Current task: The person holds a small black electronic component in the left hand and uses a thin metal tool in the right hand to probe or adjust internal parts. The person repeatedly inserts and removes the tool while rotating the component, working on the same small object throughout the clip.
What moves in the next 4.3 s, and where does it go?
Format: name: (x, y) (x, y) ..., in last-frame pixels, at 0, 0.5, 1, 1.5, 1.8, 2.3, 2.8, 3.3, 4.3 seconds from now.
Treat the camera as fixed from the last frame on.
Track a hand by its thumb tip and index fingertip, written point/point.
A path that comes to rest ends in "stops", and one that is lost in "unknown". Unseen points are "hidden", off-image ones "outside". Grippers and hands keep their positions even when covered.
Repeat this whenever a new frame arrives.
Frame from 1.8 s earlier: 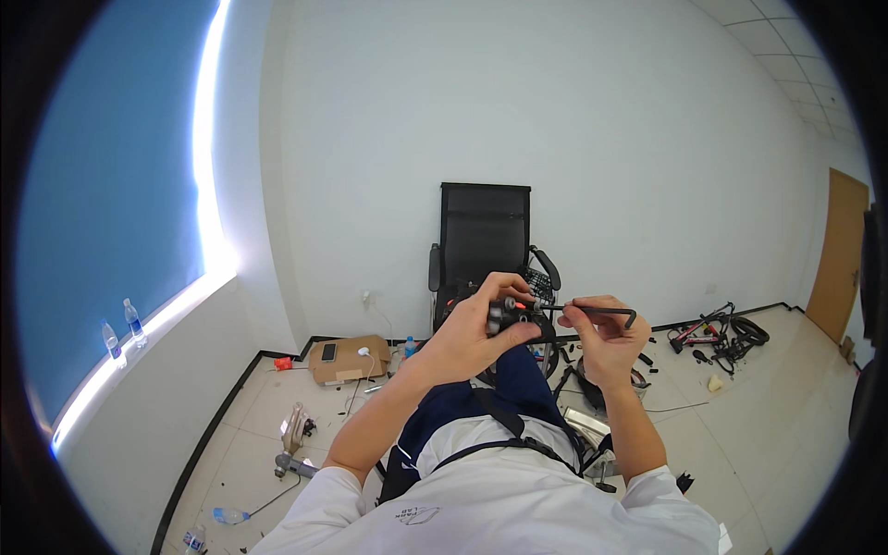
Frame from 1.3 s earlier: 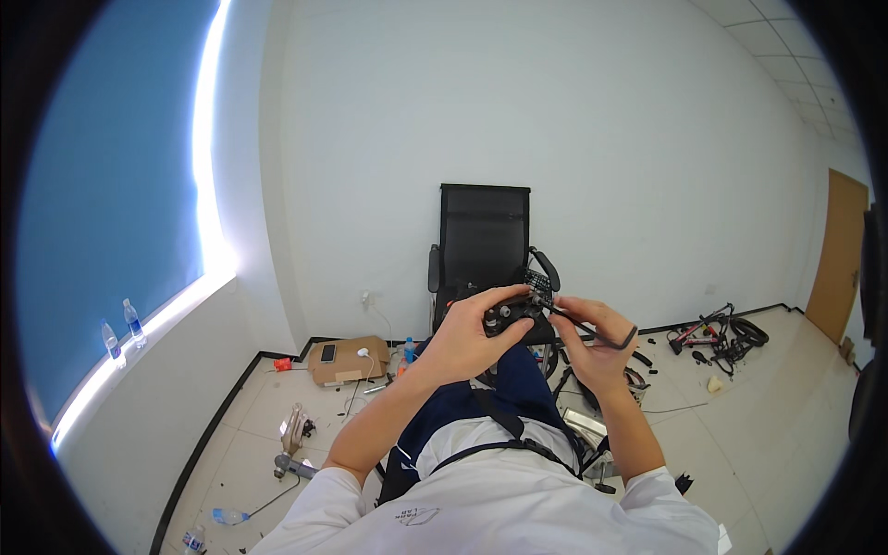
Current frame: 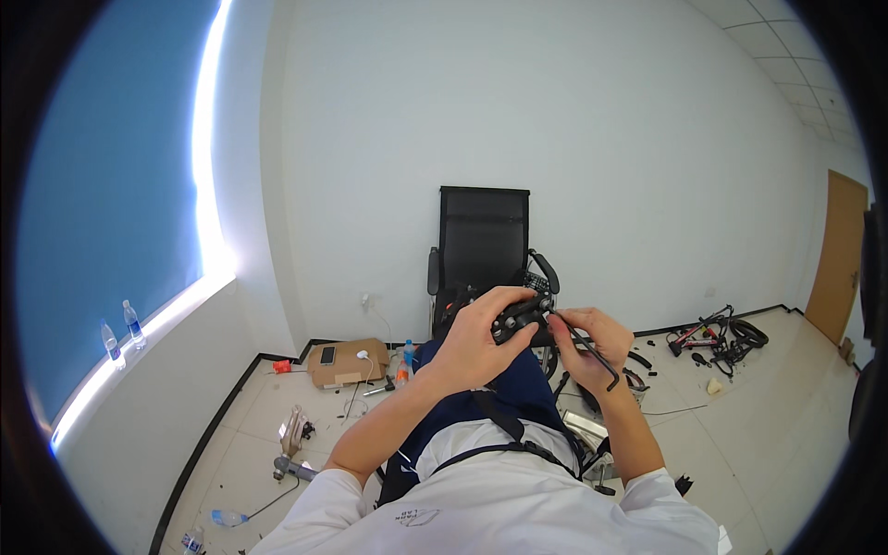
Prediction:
black L-shaped hex key: (588, 348) (591, 348) (592, 350) (602, 332) (600, 338) (600, 340) (607, 346) (606, 339) (592, 344)
left hand: (531, 329)/(532, 294) (532, 329)/(532, 293) (537, 335)/(537, 298) (539, 333)/(538, 298) (541, 332)/(539, 297) (546, 334)/(542, 296) (547, 340)/(546, 301) (543, 331)/(538, 291) (537, 331)/(535, 293)

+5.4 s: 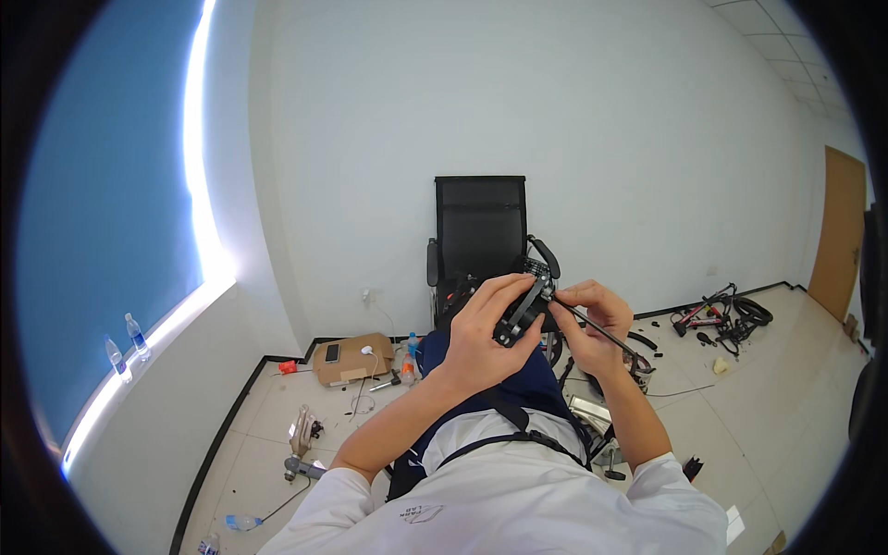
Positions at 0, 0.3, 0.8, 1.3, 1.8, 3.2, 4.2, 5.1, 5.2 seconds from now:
small black mechanical component: (523, 311) (523, 311) (523, 310) (520, 307) (513, 304) (472, 277) (455, 267) (464, 272) (471, 279)
black L-shaped hex key: (597, 327) (596, 330) (595, 332) (588, 340) (584, 331) (548, 282) (524, 270) (565, 306) (576, 298)
left hand: (536, 319)/(532, 279) (535, 318)/(532, 280) (536, 319)/(533, 280) (532, 315)/(530, 275) (528, 313)/(525, 270) (491, 280)/(481, 250) (470, 266)/(462, 239) (482, 274)/(474, 247) (488, 282)/(483, 253)
right hand: (552, 307)/(559, 298) (554, 308)/(560, 301) (556, 303)/(563, 303) (552, 311)/(565, 305) (552, 310)/(564, 299) (576, 306)/(577, 290) (565, 312)/(559, 287) (605, 276)/(597, 272) (616, 273)/(607, 267)

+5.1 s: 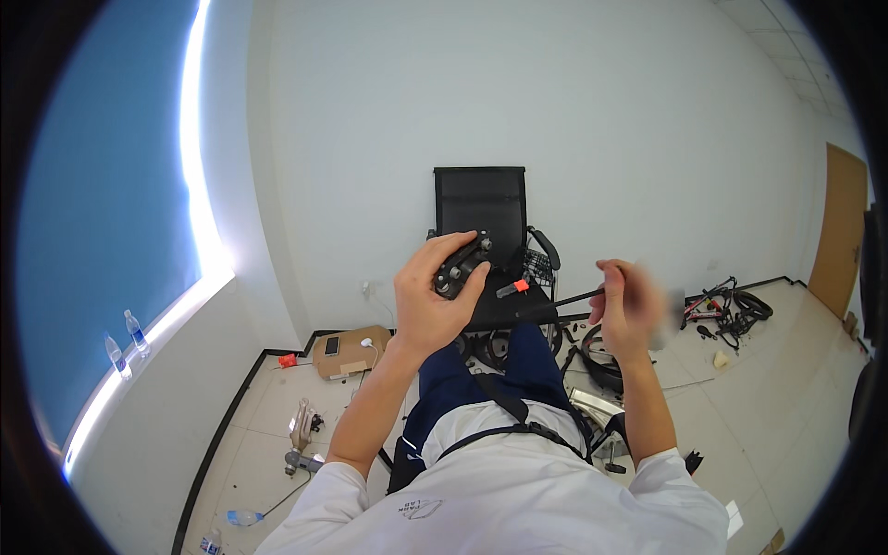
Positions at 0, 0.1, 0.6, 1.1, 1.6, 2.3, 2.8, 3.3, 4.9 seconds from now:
small black mechanical component: (462, 265) (469, 272) (501, 300) (480, 281) (461, 268) (454, 264) (458, 265) (459, 266) (450, 262)
black L-shaped hex key: (565, 301) (577, 293) (585, 288) (554, 284) (542, 270) (534, 270) (535, 275) (536, 281) (520, 273)
left hand: (480, 267)/(473, 239) (487, 275)/(482, 246) (519, 305)/(519, 276) (500, 284)/(496, 260) (479, 267)/(472, 239) (475, 262)/(467, 236) (475, 265)/(470, 238) (476, 267)/(471, 240) (468, 259)/(461, 233)
right hand: (606, 271)/(598, 267) (617, 268)/(609, 262) (630, 273)/(626, 261) (587, 296)/(586, 284) (599, 278)/(575, 278) (569, 295)/(570, 278) (580, 302)/(565, 271) (568, 338)/(555, 310) (571, 312)/(557, 303)

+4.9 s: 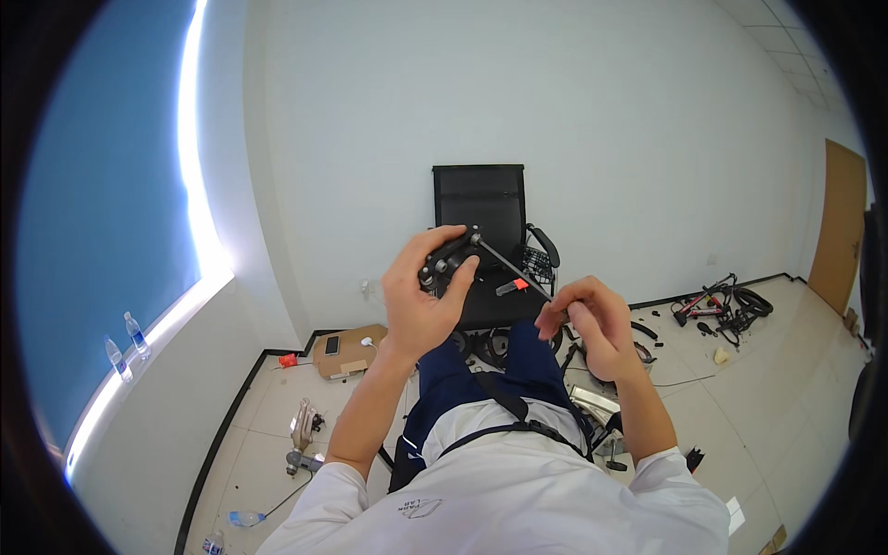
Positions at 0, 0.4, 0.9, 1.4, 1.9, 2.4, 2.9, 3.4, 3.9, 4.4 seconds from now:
black L-shaped hex key: (519, 272) (543, 269) (522, 256) (516, 260) (528, 264) (509, 257) (512, 258) (538, 283) (527, 275) (535, 278)
left hand: (467, 258)/(460, 232) (481, 264)/(469, 242) (475, 256)/(465, 230) (467, 250)/(457, 230) (472, 257)/(461, 232) (453, 248)/(440, 223) (457, 251)/(443, 226) (470, 250)/(477, 233) (469, 258)/(459, 238) (467, 248)/(478, 243)
right hand: (571, 312)/(557, 303) (574, 283)/(579, 274) (569, 267)/(561, 308) (554, 292)/(546, 278) (584, 267)/(564, 282) (561, 283)/(547, 277) (559, 291)/(543, 301) (570, 297)/(564, 286) (570, 288)/(554, 290) (566, 296)/(561, 288)

